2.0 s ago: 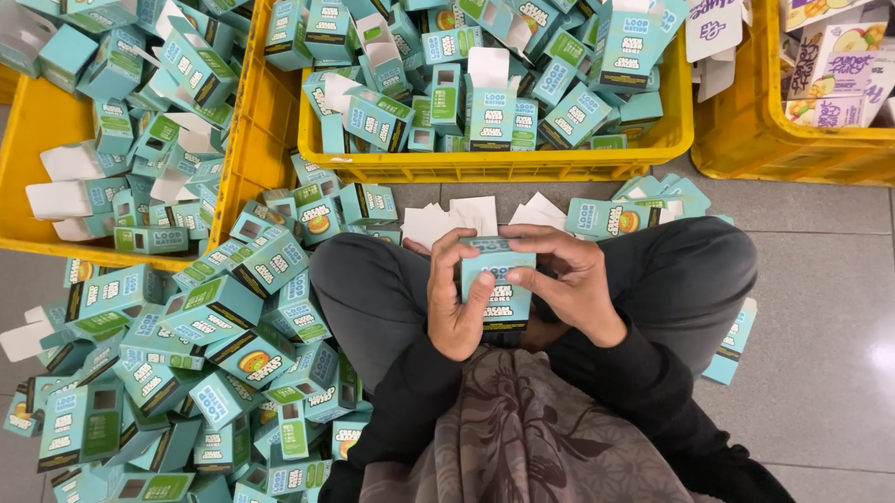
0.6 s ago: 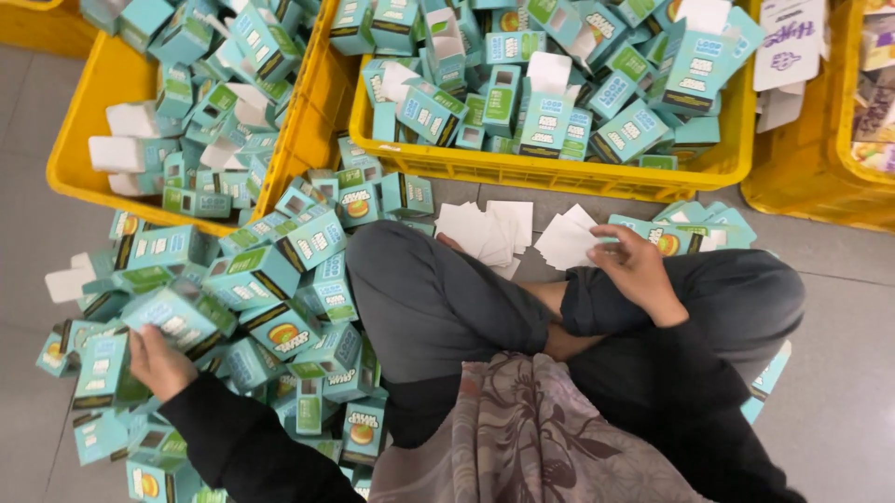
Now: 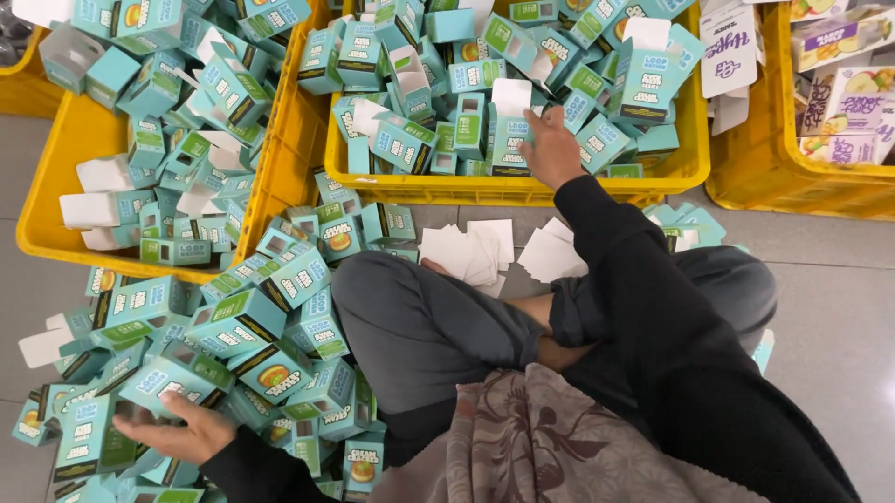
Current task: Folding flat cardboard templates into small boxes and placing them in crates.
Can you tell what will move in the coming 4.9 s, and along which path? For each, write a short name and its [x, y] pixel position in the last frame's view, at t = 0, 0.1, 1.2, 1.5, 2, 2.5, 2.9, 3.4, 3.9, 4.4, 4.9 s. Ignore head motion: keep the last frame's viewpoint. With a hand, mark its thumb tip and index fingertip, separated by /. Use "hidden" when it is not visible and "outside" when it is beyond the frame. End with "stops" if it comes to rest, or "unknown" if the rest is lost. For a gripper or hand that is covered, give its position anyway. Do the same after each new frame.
teal box with open white flap: [512, 137] [514, 135] [555, 117] stops
teal cracker box: [681, 239] [681, 239] [681, 239] [681, 239] [651, 228] [630, 226] [545, 253] [480, 285] [533, 280] [579, 283] [579, 322]
left hand: [166, 397]/[115, 414] [158, 405]/[96, 443] [474, 276]/[471, 271] [474, 277]/[473, 272] [469, 273]/[469, 269] [471, 271]/[471, 265] [517, 317]/[536, 238] [535, 262]/[505, 258] [496, 238]/[487, 205] [550, 278]/[495, 210] [530, 286]/[521, 260]
right hand: [526, 145]/[529, 111] [530, 144]/[528, 123] [548, 260]/[551, 239] [544, 272]/[551, 231] [599, 228]/[607, 207] [600, 211]/[600, 205] [575, 186]/[573, 186] [578, 226]/[567, 188] [578, 257]/[561, 209] [536, 275]/[576, 207] [548, 281]/[555, 272]

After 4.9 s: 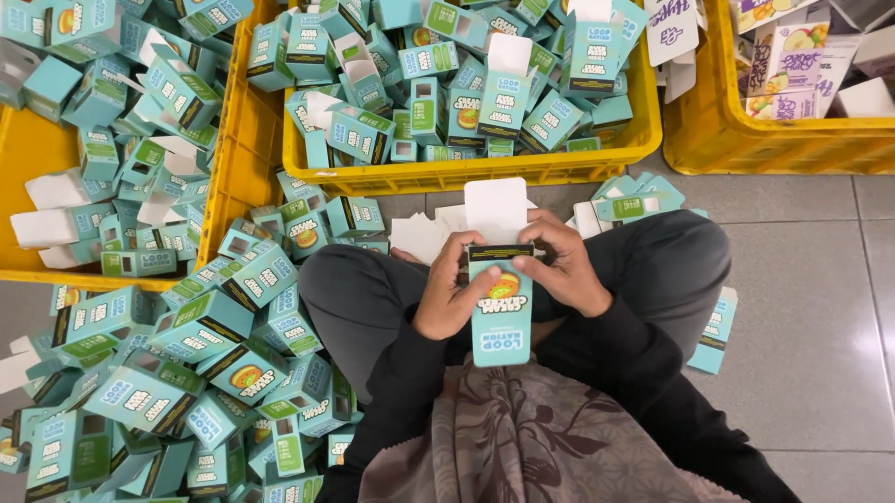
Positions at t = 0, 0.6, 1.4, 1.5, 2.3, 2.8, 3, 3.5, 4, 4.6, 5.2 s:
teal cracker box: [501, 291] [488, 283] [501, 285] [500, 285] [494, 284] [469, 267] [442, 246] [418, 237] [421, 236] [446, 243] [437, 242]
white cardboard insert: hidden hidden hidden hidden hidden hidden hidden [519, 219] [499, 214] [499, 218] [495, 228]
left hand: [495, 267]/[485, 242] [525, 298]/[445, 220] [522, 304]/[457, 229] [523, 304]/[458, 229] [520, 305]/[443, 228] [502, 283]/[445, 217] [475, 250]/[408, 212] [394, 213]/[435, 221] [401, 215]/[443, 224] [431, 221]/[473, 231] [417, 208]/[477, 224]
right hand: [514, 261]/[521, 252] [497, 252]/[507, 236] [507, 246]/[507, 234] [506, 246]/[507, 234] [502, 267]/[497, 236] [521, 215]/[519, 184] [523, 197]/[522, 181] [517, 252]/[526, 215] [488, 244]/[504, 189] [499, 226]/[496, 214] [507, 218]/[492, 206]

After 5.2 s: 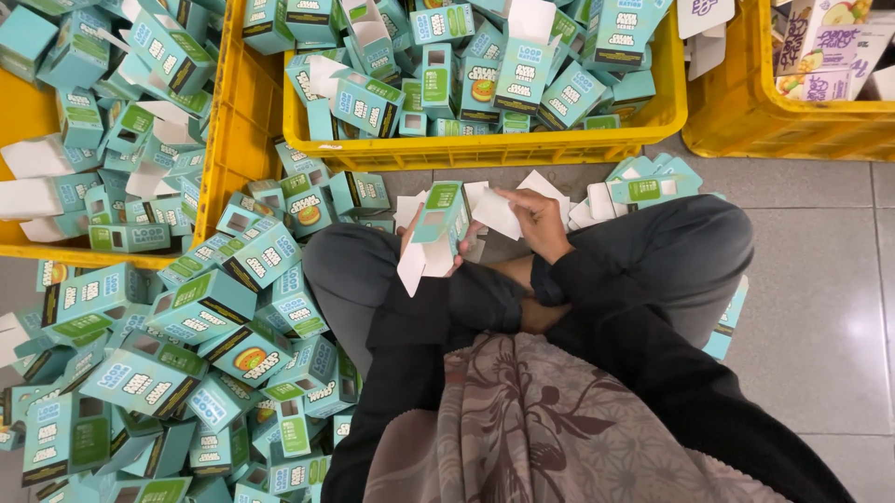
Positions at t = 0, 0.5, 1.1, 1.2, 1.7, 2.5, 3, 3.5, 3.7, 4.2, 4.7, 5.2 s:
teal cracker box: [439, 226] [429, 215] [426, 219] [425, 217] [424, 215] [427, 221] [430, 219] [429, 219] [429, 221] [443, 212] [443, 216] [450, 215]
white cardboard insert: [498, 212] [493, 251] [494, 226] [526, 182] [509, 217] hidden hidden hidden hidden hidden hidden hidden
white cardboard insert: hidden hidden hidden hidden hidden hidden hidden [516, 185] [519, 187] [515, 180] [450, 214] hidden
left hand: [417, 191]/[479, 208] [406, 194]/[447, 194] [398, 195]/[450, 195] [401, 197]/[448, 197] [400, 197]/[446, 197] [404, 201]/[442, 201] [405, 200]/[443, 202] [406, 201]/[444, 202] [409, 206]/[446, 205] [424, 202]/[412, 221] [432, 203]/[401, 227] [435, 207]/[407, 234]
right hand: [511, 202]/[496, 190] [514, 219]/[501, 202] [508, 225]/[508, 228] [527, 195]/[527, 195] [520, 217]/[540, 211] [540, 183]/[540, 180] [518, 209]/[521, 205] [521, 214]/[525, 197] [527, 206]/[526, 190] [528, 198]/[515, 158] [461, 212]/[452, 214] [455, 231]/[451, 235]

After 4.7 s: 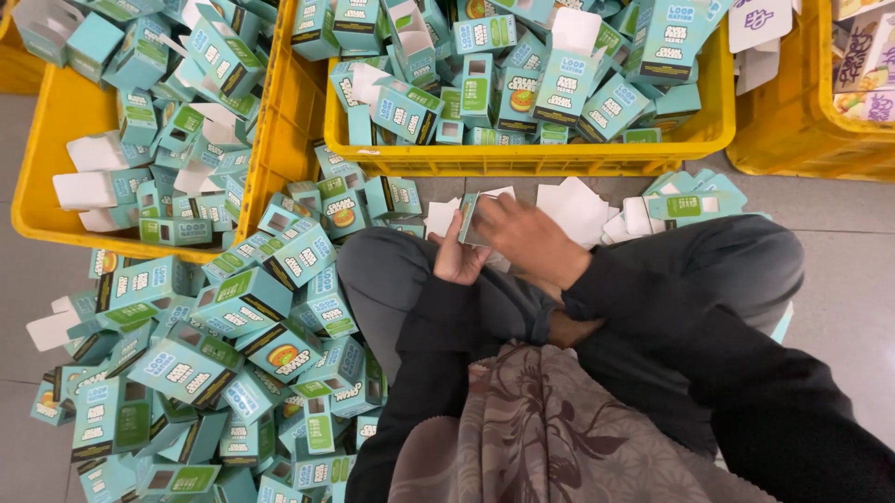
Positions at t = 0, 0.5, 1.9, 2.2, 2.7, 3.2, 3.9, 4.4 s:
teal cracker box: [473, 222] [480, 222] [546, 237] [544, 250] [545, 277] [549, 273] [527, 243] [527, 244]
left hand: [462, 209]/[429, 231] [465, 213]/[435, 238] [559, 271]/[497, 205] [555, 271]/[513, 198] [542, 262]/[536, 254] [548, 266]/[539, 246] [557, 275]/[490, 198] [549, 280]/[480, 200]
right hand: [494, 220]/[485, 221] [486, 238]/[481, 241] [550, 258]/[598, 174] [550, 252]/[555, 213] [549, 244]/[564, 259] [554, 244]/[575, 260] [528, 243]/[545, 232] [529, 225]/[527, 210]

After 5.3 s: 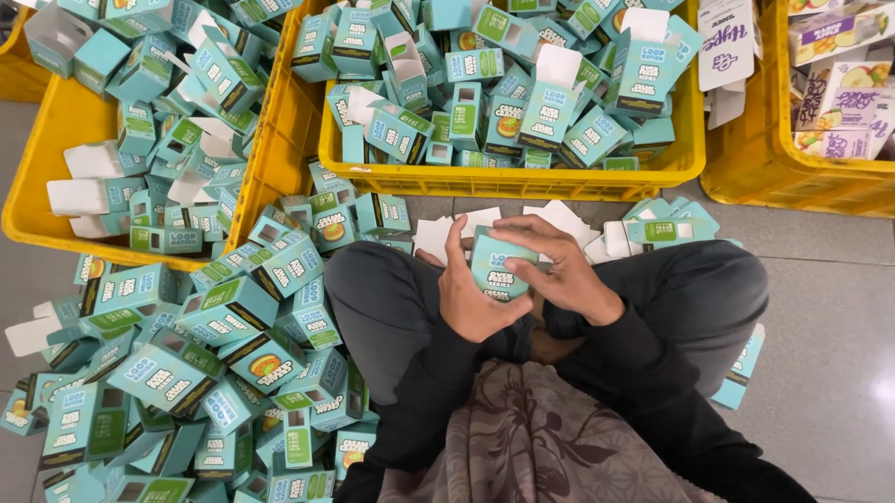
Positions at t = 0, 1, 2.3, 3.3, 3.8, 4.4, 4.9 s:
teal cracker box: [502, 264] [485, 258] [339, 206] stops
teal cracker box: [741, 367] [741, 367] [741, 367] [741, 367] [775, 343] [833, 239] [539, 246]
left hand: [524, 294]/[459, 216] [519, 274]/[475, 217] [337, 198]/[309, 183] [343, 199]/[324, 183] [355, 186]/[338, 165] [540, 259]/[510, 209] [548, 272]/[516, 234]
right hand: [507, 260]/[491, 231] [526, 249]/[521, 212] [620, 207]/[627, 202] [772, 318]/[802, 310] [746, 339]/[752, 335] [733, 228]/[778, 225] [555, 263]/[567, 226]

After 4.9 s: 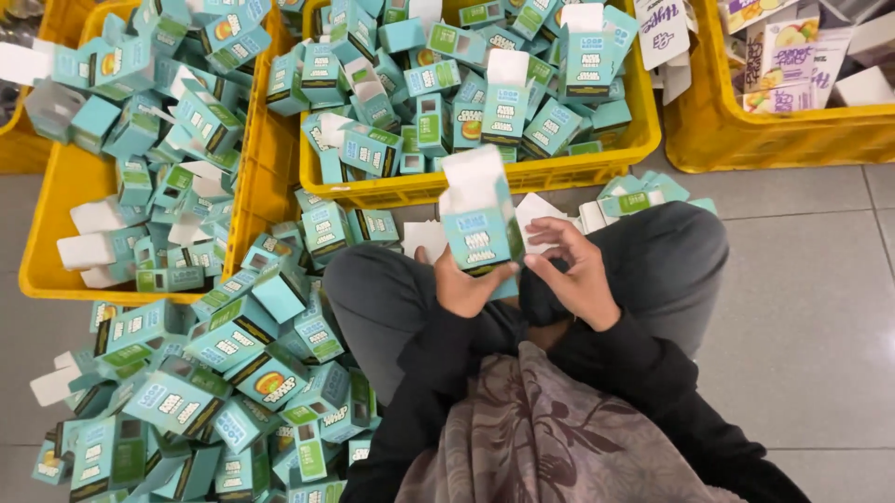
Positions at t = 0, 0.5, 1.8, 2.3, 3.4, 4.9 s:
teal cracker box: [480, 228] [505, 246] [459, 279] [451, 282] [454, 275] [454, 264]
left hand: [518, 266]/[485, 233] [454, 251]/[486, 243] [525, 303]/[454, 222] [510, 295]/[456, 232] [507, 297]/[444, 233] [440, 245]/[454, 245]
right hand: [524, 256]/[530, 220] [521, 253]/[518, 216] [493, 248]/[513, 259] [488, 257]/[476, 238] [494, 242]/[486, 232] [527, 258]/[543, 228]

